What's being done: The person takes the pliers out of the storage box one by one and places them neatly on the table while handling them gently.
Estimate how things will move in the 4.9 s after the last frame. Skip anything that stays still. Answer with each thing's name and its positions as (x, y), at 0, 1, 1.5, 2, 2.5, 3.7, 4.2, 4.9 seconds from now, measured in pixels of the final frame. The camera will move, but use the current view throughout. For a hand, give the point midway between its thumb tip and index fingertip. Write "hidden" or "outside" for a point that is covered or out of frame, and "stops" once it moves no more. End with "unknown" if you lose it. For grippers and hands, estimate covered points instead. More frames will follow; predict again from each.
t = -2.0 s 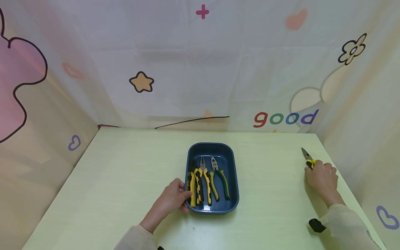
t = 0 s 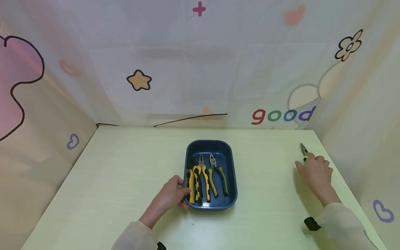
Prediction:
right hand: (298, 159) (275, 151) (260, 153) (245, 153) (227, 156) (215, 174) (216, 179) (217, 179)

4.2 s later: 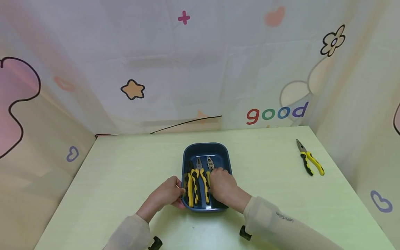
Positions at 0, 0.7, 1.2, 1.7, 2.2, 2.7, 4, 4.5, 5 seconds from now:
green and yellow combination pliers: (212, 169) (212, 169) (211, 168) (211, 167) (207, 163) (208, 160) (210, 159) (213, 156) (220, 146)
right hand: (214, 181) (215, 181) (214, 181) (212, 178) (211, 169) (211, 167) (213, 165) (215, 161) (223, 151)

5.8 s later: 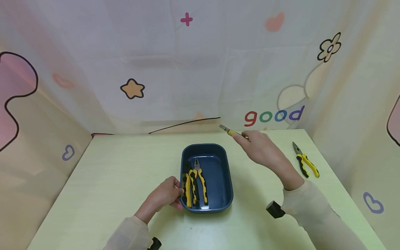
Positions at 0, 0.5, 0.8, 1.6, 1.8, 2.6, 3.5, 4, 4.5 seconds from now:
green and yellow combination pliers: (238, 135) (246, 131) (252, 129) (274, 125) (280, 124) (290, 127) (292, 133) (292, 140) (290, 145)
right hand: (237, 140) (244, 133) (250, 132) (270, 128) (276, 127) (286, 126) (290, 135) (290, 140) (287, 148)

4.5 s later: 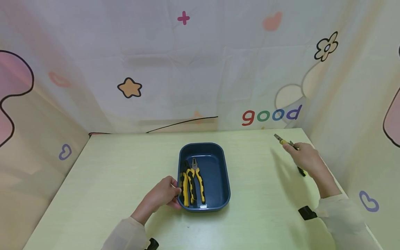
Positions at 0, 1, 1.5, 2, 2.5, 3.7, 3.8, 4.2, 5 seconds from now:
green and yellow combination pliers: (287, 144) (286, 150) (284, 150) (282, 149) (281, 149) (279, 149) stops
right hand: (284, 147) (281, 154) (279, 154) (278, 151) (277, 151) (276, 153) stops

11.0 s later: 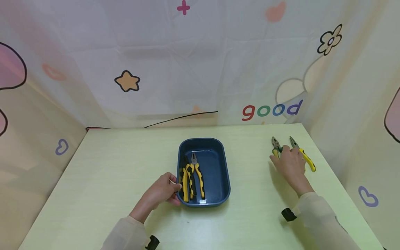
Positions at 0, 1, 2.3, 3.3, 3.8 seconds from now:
right hand: (275, 151) (253, 145) (218, 159) (192, 174) (191, 177)

